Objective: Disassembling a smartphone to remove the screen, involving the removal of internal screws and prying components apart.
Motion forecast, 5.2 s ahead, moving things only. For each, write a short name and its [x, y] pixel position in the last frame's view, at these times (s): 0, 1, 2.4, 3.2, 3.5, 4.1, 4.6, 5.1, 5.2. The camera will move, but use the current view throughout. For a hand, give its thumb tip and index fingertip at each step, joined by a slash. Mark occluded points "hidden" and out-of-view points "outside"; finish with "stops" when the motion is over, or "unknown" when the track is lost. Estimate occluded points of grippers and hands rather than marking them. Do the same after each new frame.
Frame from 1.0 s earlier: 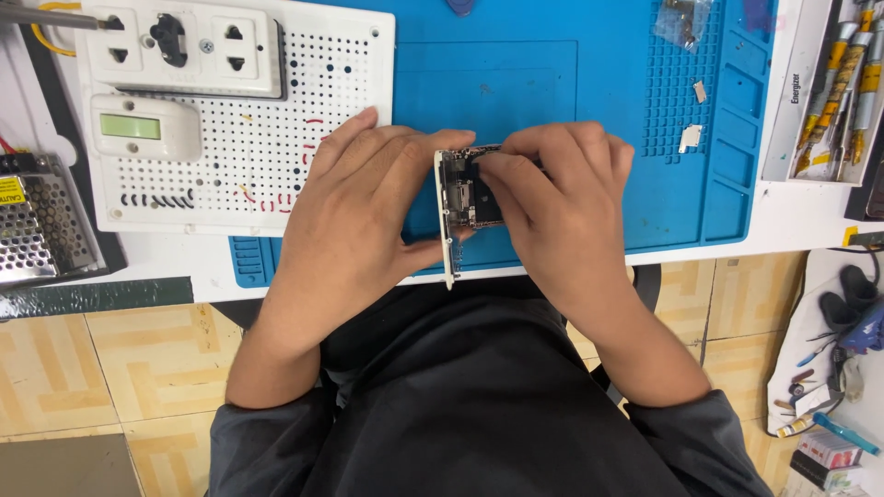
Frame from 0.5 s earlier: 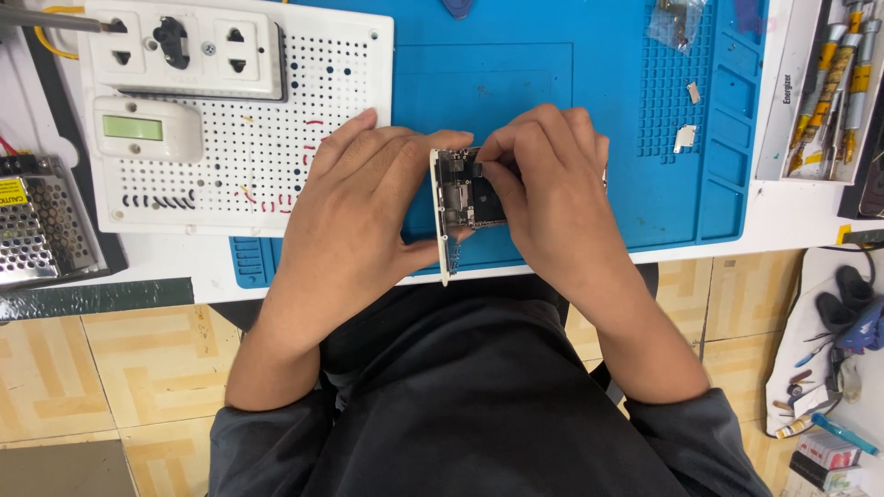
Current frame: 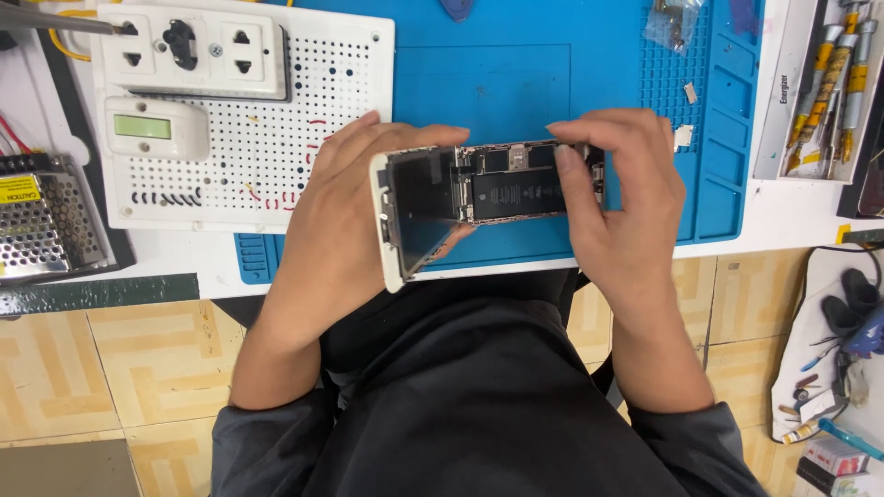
white-framed phone screen assembly: [416, 214] [375, 273] [481, 47] [479, 93] [475, 94] [470, 106] [469, 109] [463, 89] [461, 88]
opened phone body with battery: [532, 181] [547, 199] hidden hidden hidden hidden hidden hidden hidden
left hand: [478, 220]/[457, 142] [423, 413]/[463, 257] [483, 96]/outside [399, 121]/[395, 27] [390, 115]/[401, 24] [418, 143]/[399, 35] [425, 153]/[402, 41] [394, 117]/[394, 11] [379, 108]/[388, 13]
right hand: [566, 146]/[559, 132] [554, 243]/[560, 150] [506, 86]/[532, 83] [510, 122]/[518, 108] [526, 126]/[512, 81] [551, 74]/[512, 68] [547, 66]/[511, 51] [545, 53]/[508, 35] [546, 46]/[506, 28]

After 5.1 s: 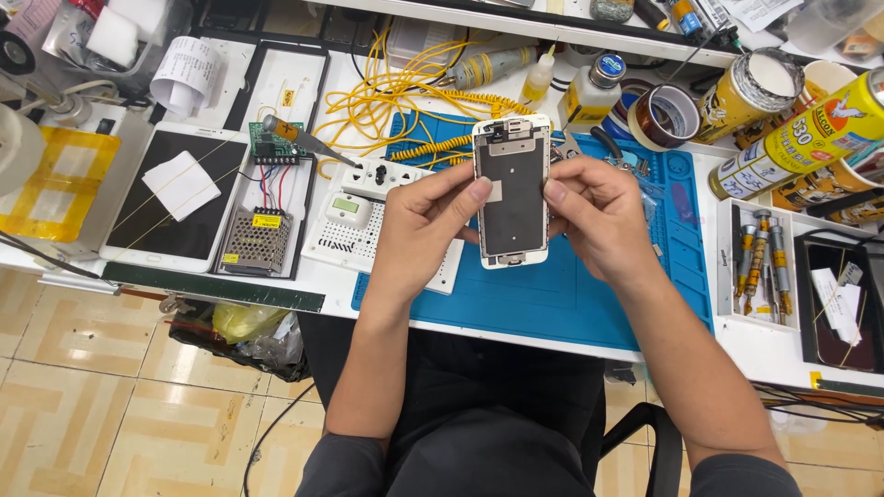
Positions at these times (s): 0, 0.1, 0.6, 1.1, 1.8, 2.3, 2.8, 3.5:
white-framed phone screen assembly: [512, 192] [511, 193] [523, 201] [528, 202] [524, 162] [519, 176] [506, 189] [514, 185]
left hand: [486, 188]/[491, 160] [481, 184]/[488, 161] [528, 235]/[514, 166] [538, 255]/[519, 165] [492, 177]/[482, 142] [483, 171]/[476, 162] [473, 167]/[470, 168] [507, 200]/[497, 165]
right hand: [549, 186]/[534, 180] [549, 184]/[533, 178] [538, 182]/[518, 175] [540, 181]/[519, 174] [529, 197]/[537, 163] [527, 209]/[542, 181] [523, 211]/[525, 179] [536, 194]/[525, 171]

